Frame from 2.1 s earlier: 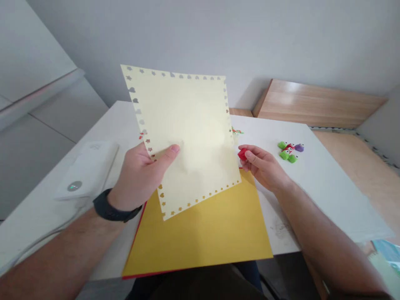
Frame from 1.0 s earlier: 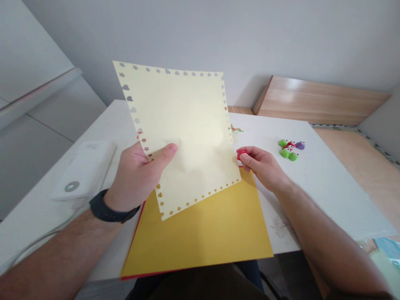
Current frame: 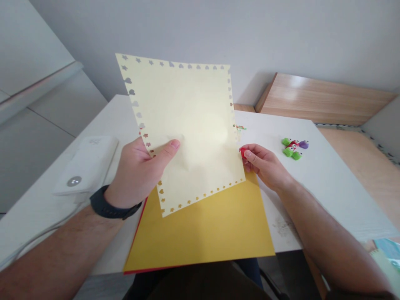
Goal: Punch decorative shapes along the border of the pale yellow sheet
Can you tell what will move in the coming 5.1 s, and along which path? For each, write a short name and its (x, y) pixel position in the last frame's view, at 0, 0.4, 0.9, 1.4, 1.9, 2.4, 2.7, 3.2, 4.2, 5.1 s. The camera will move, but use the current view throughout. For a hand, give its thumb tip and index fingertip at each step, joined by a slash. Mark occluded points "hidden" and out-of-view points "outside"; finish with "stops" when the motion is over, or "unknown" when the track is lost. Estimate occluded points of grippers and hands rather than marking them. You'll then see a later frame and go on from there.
right hand: (245, 152)/(241, 152) (247, 151)/(242, 150) (248, 151)/(241, 149) (246, 152)/(240, 150) (242, 158)/(241, 155) (240, 161)/(239, 156) (239, 163)/(239, 157) (238, 165)/(238, 158) (236, 162)/(238, 160) (237, 160)/(238, 158)

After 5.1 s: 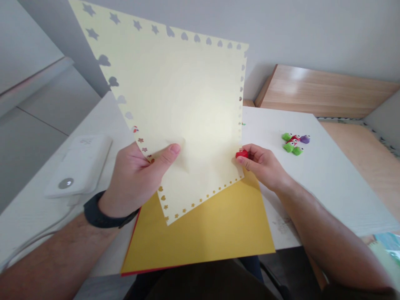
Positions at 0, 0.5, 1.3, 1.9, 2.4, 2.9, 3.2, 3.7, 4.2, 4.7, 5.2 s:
small red craft punch: (242, 154) (241, 154) (242, 154) (241, 155) (243, 154) (252, 158) (254, 156) (252, 158) (250, 161) (250, 166) (252, 168)
right hand: (236, 158)/(238, 156) (238, 157)/(237, 153) (240, 159)/(238, 153) (241, 159)/(238, 152) (243, 156)/(239, 151) (251, 155)/(248, 155) (243, 153)/(241, 153) (243, 156)/(242, 157) (241, 159)/(239, 158) (242, 160)/(242, 158) (243, 161)/(244, 159)

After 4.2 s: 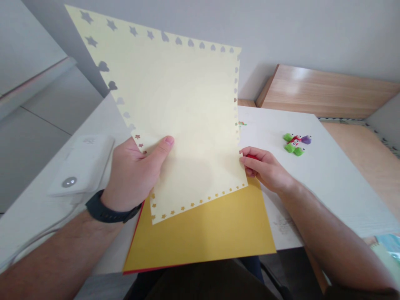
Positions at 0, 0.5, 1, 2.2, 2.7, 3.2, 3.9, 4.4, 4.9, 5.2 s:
pale yellow paper sheet: (189, 126) (190, 126) (188, 127) (187, 135) (187, 135) (186, 133) (181, 132) (180, 130) (178, 127) (179, 127)
small red craft punch: (251, 161) (251, 166) (253, 168) (251, 166) (250, 166) (250, 165) (254, 143) (258, 136) (250, 143) (246, 145)
left hand: (174, 140)/(169, 130) (174, 140)/(169, 130) (174, 141)/(169, 132) (174, 141)/(173, 137) (174, 139)/(173, 136) (172, 139)/(171, 135) (166, 137)/(165, 133) stops
right hand: (241, 159)/(240, 158) (243, 160)/(243, 158) (244, 160)/(244, 159) (244, 159)/(245, 161) (245, 155)/(245, 160) (244, 152)/(245, 159) (246, 142)/(245, 143) (250, 134)/(248, 136) (246, 146)/(244, 138) (249, 139)/(244, 140)

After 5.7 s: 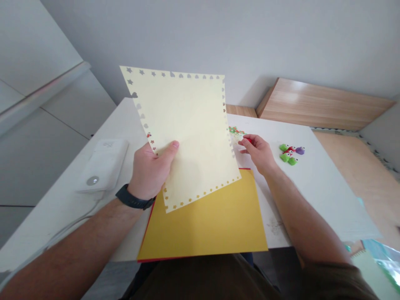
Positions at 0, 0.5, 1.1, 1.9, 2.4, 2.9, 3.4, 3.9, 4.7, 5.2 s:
small red craft punch: (247, 139) (247, 149) (240, 157) (239, 159) (239, 160) (239, 159) (239, 160) (235, 163) (236, 163) (236, 166)
right hand: (243, 140)/(244, 139) (248, 144)/(245, 146) (242, 155)/(238, 152) (241, 158)/(237, 153) (239, 159)/(236, 155) (240, 159)/(237, 154) (240, 159)/(236, 155) (234, 167)/(233, 159) (234, 167)/(234, 160) (233, 174)/(235, 163)

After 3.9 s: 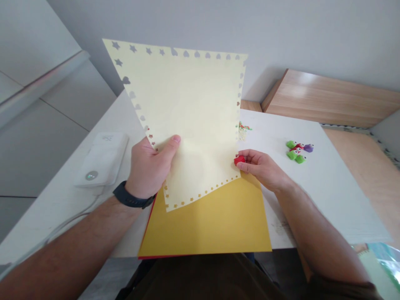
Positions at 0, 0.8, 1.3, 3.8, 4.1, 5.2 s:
right hand: (238, 164)/(237, 156) (238, 165)/(238, 157) (237, 172)/(239, 160) (233, 166)/(237, 162) (233, 164)/(237, 161) (244, 157)/(240, 155)

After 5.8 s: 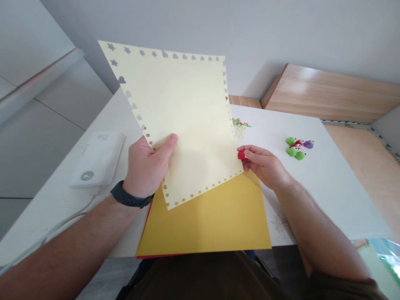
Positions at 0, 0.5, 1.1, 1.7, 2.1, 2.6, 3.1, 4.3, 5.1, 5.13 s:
pale yellow paper sheet: (188, 125) (188, 125) (188, 125) (188, 126) (189, 128) (188, 134) (190, 130) (188, 128) stops
small red craft punch: (242, 154) (242, 154) (242, 152) (242, 152) (242, 152) (241, 153) (242, 153) (243, 151) (251, 159) (251, 159)

